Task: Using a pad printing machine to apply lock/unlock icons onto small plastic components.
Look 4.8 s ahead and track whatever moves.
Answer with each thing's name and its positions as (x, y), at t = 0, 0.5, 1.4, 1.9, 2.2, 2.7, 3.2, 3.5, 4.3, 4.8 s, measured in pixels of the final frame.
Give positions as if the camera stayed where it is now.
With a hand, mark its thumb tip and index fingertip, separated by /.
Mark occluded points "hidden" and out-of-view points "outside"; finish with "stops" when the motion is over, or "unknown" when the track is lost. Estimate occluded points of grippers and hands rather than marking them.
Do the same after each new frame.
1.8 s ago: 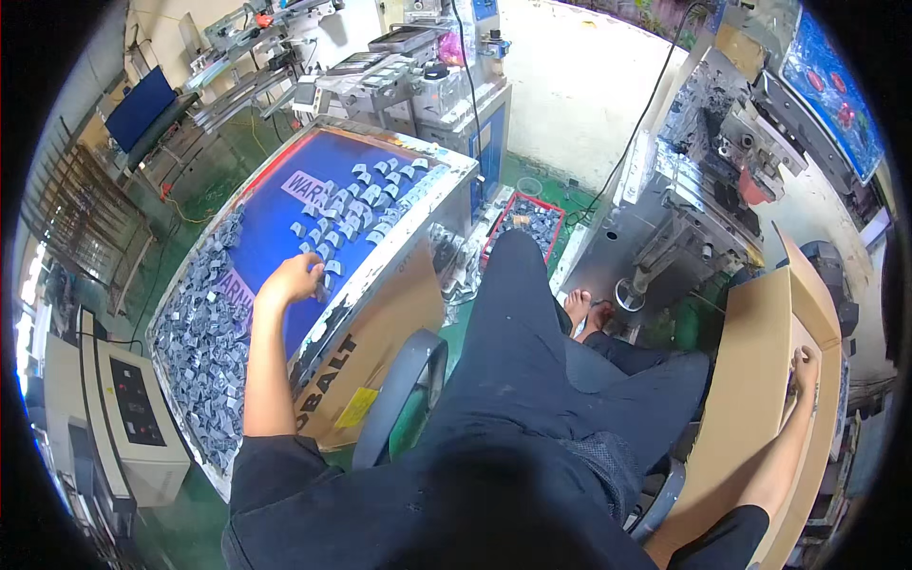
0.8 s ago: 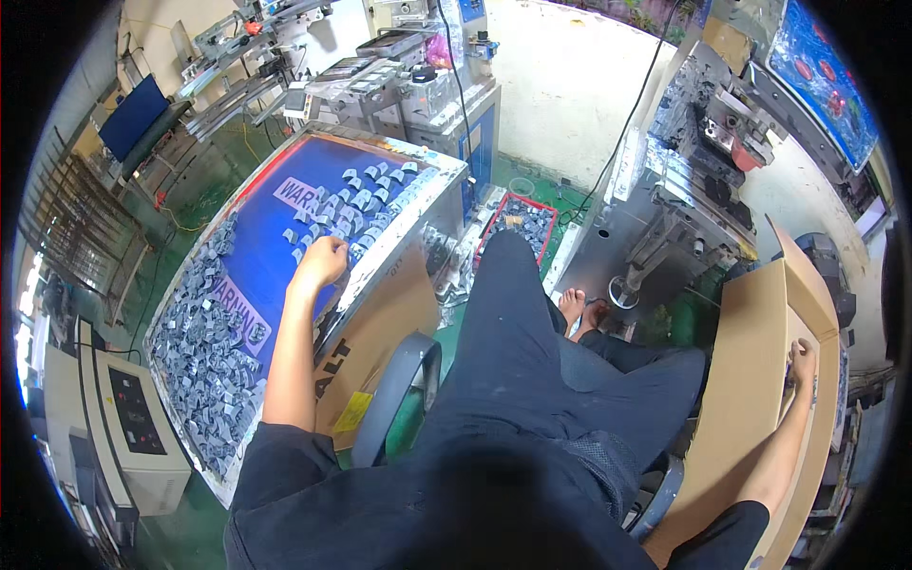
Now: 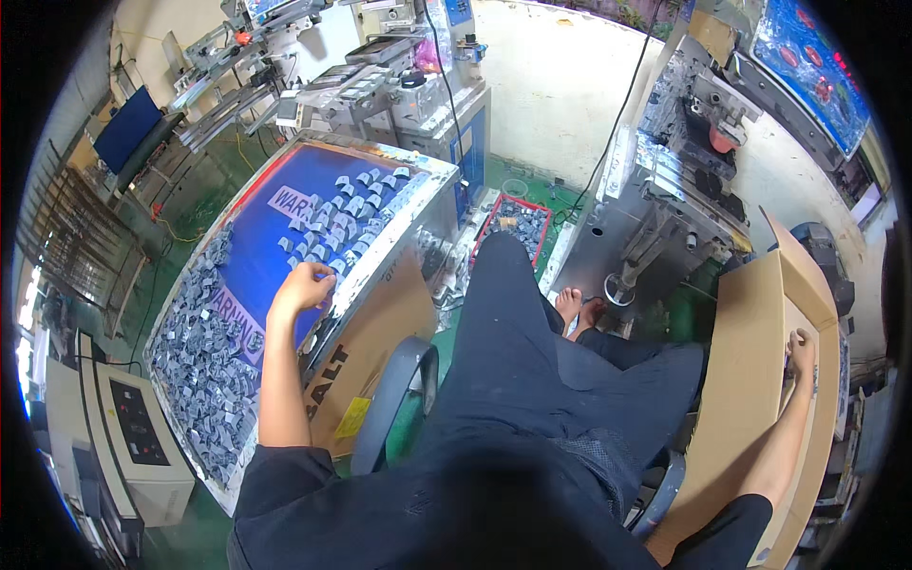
gray plastic button with lock icon: hidden hidden (741, 198) (741, 198) (741, 198) (741, 198) (730, 171) (727, 161) (653, 205) (668, 226)
gray plastic button with lock icon: hidden hidden (786, 329) (792, 318) (810, 314) (817, 267) (749, 186) (742, 183) (723, 188) (723, 188)
left hand: (333, 279)/(331, 275) (325, 271)/(327, 261) (566, 177)/(565, 171) (696, 154)/(699, 152) (701, 172)/(704, 166) (723, 197)/(716, 175) (716, 178)/(701, 156) (713, 164)/(698, 153) (597, 233)/(610, 187) (600, 255)/(632, 209)
right hand: (791, 329)/(796, 324) (793, 329)/(798, 325) (773, 329)/(772, 323) (789, 314)/(785, 309) (805, 308)/(805, 305) (807, 264)/(807, 260) (730, 194)/(734, 185) (725, 192)/(727, 182) (717, 195)/(726, 186) (710, 208)/(730, 186)

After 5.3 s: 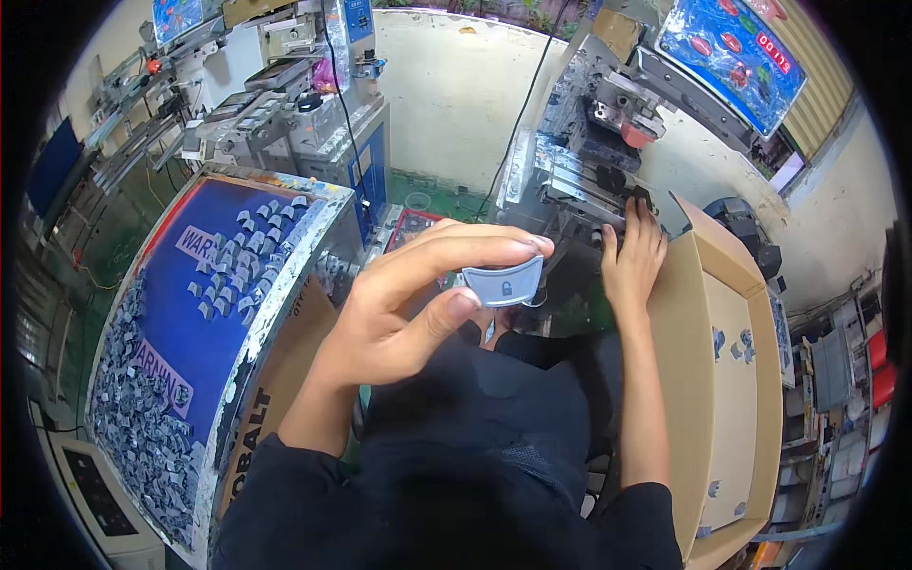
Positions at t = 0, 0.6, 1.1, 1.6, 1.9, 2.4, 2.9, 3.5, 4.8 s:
gray plastic button with lock icon: (503, 284) (493, 293) (499, 301) (499, 303) (502, 304) (508, 310) (510, 320) (511, 328) (557, 281)
left hand: (478, 296)/(521, 251) (478, 320)/(517, 262) (486, 323)/(529, 268) (489, 325)/(531, 272) (491, 326)/(533, 274) (498, 332)/(534, 279) (497, 341)/(537, 287) (492, 345)/(543, 295) (513, 317)/(545, 269)
right hand: (609, 227)/(635, 200) (611, 228)/(632, 206) (615, 229)/(635, 213) (615, 230)/(630, 216) (615, 229)/(630, 218) (617, 232)/(631, 219) (616, 232)/(630, 219) (615, 232)/(631, 218) (526, 336)/(576, 267)

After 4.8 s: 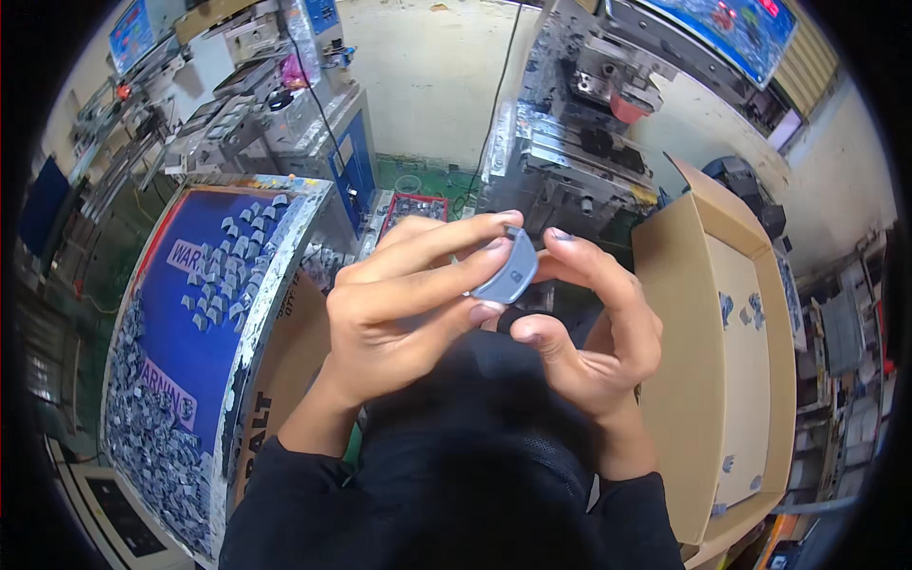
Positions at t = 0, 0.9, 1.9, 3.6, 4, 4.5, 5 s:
gray plastic button with lock icon: (507, 271) (516, 298) (364, 297) hidden hidden hidden hidden
gray plastic button with lock icon: hidden hidden hidden (722, 234) (669, 250) (683, 249) (691, 218)
left hand: (486, 305)/(513, 250) (496, 333)/(521, 275) (366, 333)/(354, 280) (283, 221)/(295, 190) (528, 131)/(536, 123) (593, 126)/(595, 124) (592, 125)/(590, 122)
right hand: (498, 327)/(549, 244) (494, 340)/(543, 259) (494, 300)/(473, 241) (715, 238)/(719, 224) (655, 256)/(665, 243) (669, 248)/(675, 240) (691, 234)/(690, 209)

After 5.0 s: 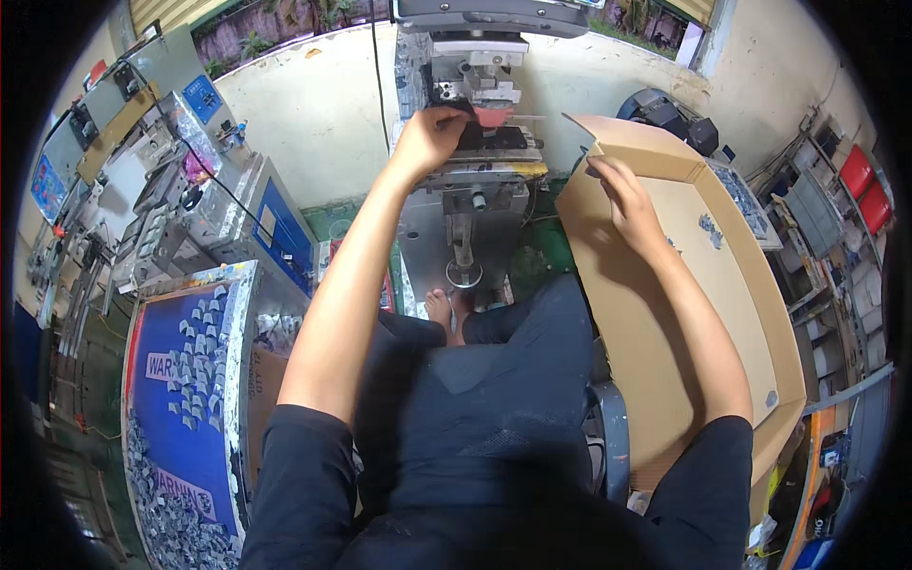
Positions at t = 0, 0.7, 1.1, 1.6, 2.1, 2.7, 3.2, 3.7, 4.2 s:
gray plastic button with lock icon: (487, 137) (473, 119) (466, 113) (463, 112) (432, 211) (358, 309) (369, 329) (364, 343) (367, 348)
gray plastic button with lock icon: (593, 170) (505, 121) (490, 123) (487, 123) (478, 131) stops
left hand: (463, 119)/(463, 116) (480, 124)/(462, 116) (471, 110)/(460, 104) (472, 111)/(455, 101) (430, 230)/(419, 192) (338, 334)/(361, 275) (340, 358)/(375, 296) (330, 375)/(373, 308) (342, 386)/(376, 312)
right hand: (602, 185)/(591, 161) (506, 129)/(509, 117) (489, 129)/(490, 119) (483, 131)/(487, 124) (480, 132)/(490, 125) (478, 137)/(496, 111) (475, 145)/(506, 120) stops

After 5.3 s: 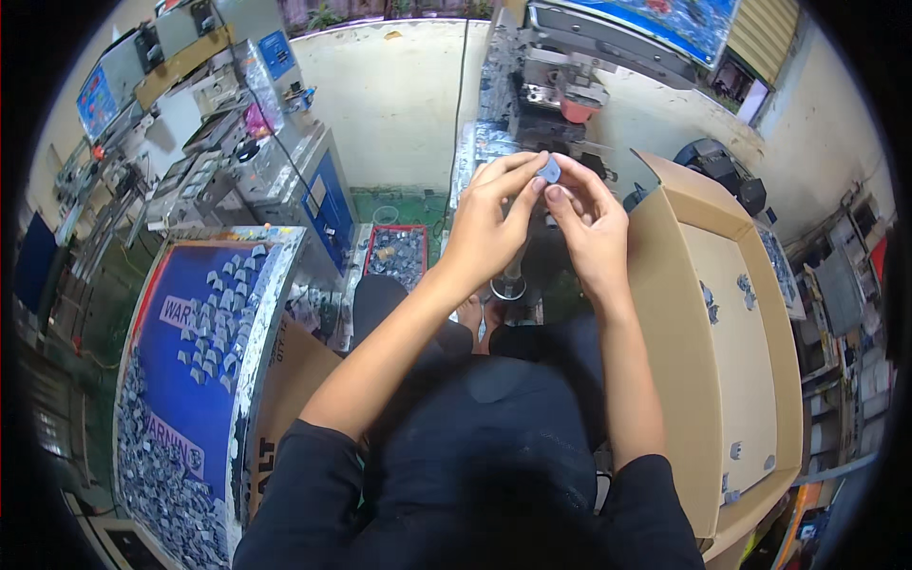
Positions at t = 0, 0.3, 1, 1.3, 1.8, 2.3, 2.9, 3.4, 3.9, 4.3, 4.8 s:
gray plastic button with lock icon: (549, 170) (612, 153) (590, 150) (582, 152) (588, 152) (580, 157) stops
gray plastic button with lock icon: hidden hidden (560, 135) (554, 132) (568, 154) (495, 304) (457, 318) (449, 327) (473, 290) (538, 186) (618, 149)
left hand: (539, 186)/(546, 157) (575, 163)/(575, 138) (565, 137)/(546, 127) (559, 130)/(542, 127) (561, 161)/(554, 136) (473, 321)/(502, 271) (428, 333)/(484, 277) (419, 338)/(483, 287) (441, 290)/(493, 248) (528, 196)/(536, 170) (579, 153)/(559, 127)
right hand: (552, 187)/(557, 161) (599, 153)/(603, 138) (583, 152)/(580, 137) (574, 156)/(574, 143) (572, 162)/(575, 149) (567, 171)/(581, 143) (574, 177)/(590, 156) (580, 179)/(597, 157) (596, 178)/(614, 160) (535, 208)/(545, 174) (616, 157)/(619, 140)

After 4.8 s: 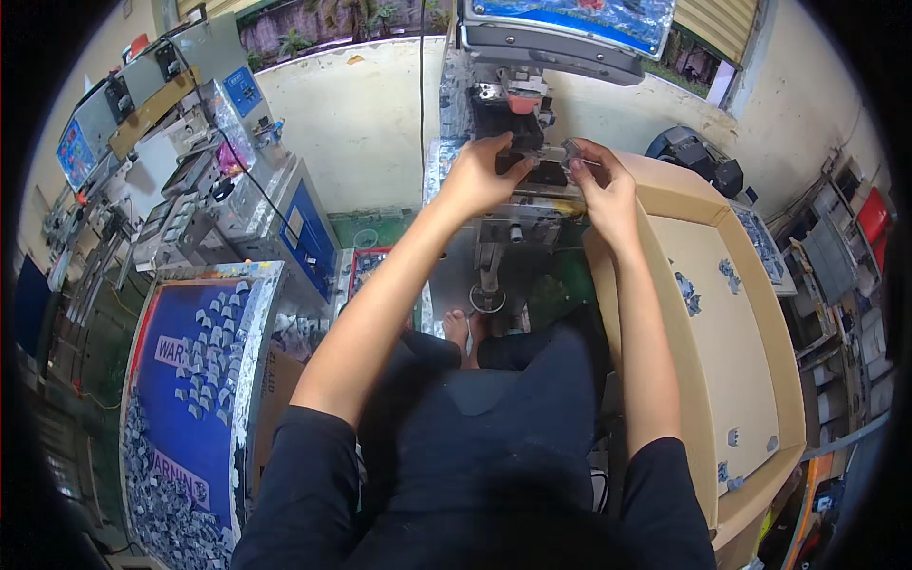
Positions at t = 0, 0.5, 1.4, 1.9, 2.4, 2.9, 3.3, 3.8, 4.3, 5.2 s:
gray plastic button with lock icon: (529, 167) (518, 147) (498, 139) (483, 137) (468, 134) (468, 135) (468, 138) (494, 141) (490, 141) (501, 141)
gray plastic button with lock icon: (571, 151) (542, 157) (532, 158) stops
left hand: (531, 161)/(511, 138) (522, 151)/(506, 141) (509, 131)/(497, 139) (497, 125)/(488, 136) (482, 118)/(476, 130) (484, 118)/(478, 132) (486, 120)/(478, 133) (499, 133)/(490, 138) (502, 140)/(491, 131) (514, 145)/(490, 133)
right hand: (569, 159)/(572, 142) (543, 162)/(542, 145) (532, 167)/(532, 154) (528, 168)/(530, 153) (527, 182)/(541, 159) (528, 182)/(543, 156) (529, 181)/(541, 156) (530, 177)/(537, 153) (529, 174)/(532, 150) (535, 168)/(532, 151)

